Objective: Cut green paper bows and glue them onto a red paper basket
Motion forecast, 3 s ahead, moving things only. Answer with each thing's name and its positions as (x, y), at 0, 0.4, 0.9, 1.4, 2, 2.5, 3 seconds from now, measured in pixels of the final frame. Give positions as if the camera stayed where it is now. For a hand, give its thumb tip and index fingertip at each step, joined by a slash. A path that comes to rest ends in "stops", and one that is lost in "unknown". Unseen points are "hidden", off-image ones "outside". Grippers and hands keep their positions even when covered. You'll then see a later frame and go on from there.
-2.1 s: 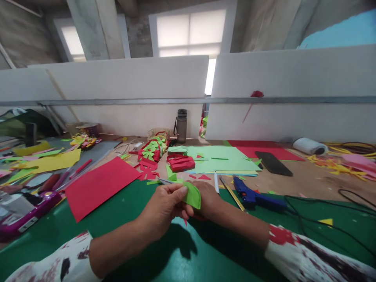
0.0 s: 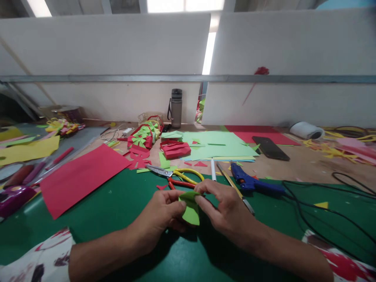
folded green paper piece: (190, 208) (187, 200) (186, 208) (190, 198) (159, 166) (159, 164) (175, 142)
scissors with red and yellow handles: (173, 175) (173, 175) (173, 175) (173, 175) (174, 178) (200, 163) (222, 178)
left hand: (193, 202)/(196, 200) (189, 191)/(186, 202) (188, 196)/(183, 201) (187, 197)/(180, 203) (156, 166)/(154, 168) (153, 166)/(151, 168) (167, 147)/(161, 146)
right hand: (198, 195)/(199, 201) (192, 194)/(198, 197) (189, 197)/(192, 210) (191, 189)/(194, 201) (189, 187)/(180, 178) (192, 168)/(193, 159) (234, 195)/(206, 184)

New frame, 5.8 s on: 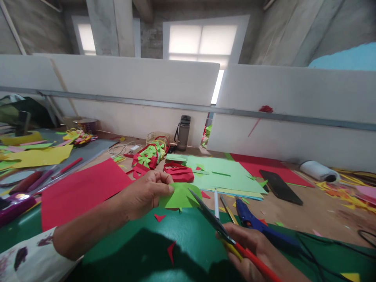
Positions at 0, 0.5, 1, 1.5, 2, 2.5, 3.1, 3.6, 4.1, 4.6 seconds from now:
folded green paper piece: (181, 196) (180, 196) (180, 197) (181, 199) (181, 201) (181, 203) (183, 203) stops
scissors with red and yellow handles: hidden (223, 232) (223, 232) (222, 233) (222, 234) (222, 235) (223, 237) (225, 239) stops

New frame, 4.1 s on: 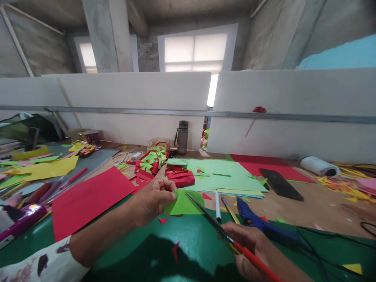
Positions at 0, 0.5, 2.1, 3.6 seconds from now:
folded green paper piece: (183, 203) (183, 204) (196, 224) (173, 184)
scissors with red and yellow handles: (224, 233) (224, 235) (218, 213) (209, 234)
left hand: (181, 200)/(174, 198) (182, 201)/(174, 198) (192, 222)/(185, 227) (172, 185)/(169, 189)
right hand: (229, 259)/(215, 239) (229, 261)/(220, 250) (198, 218)/(198, 195) (207, 251)/(196, 243)

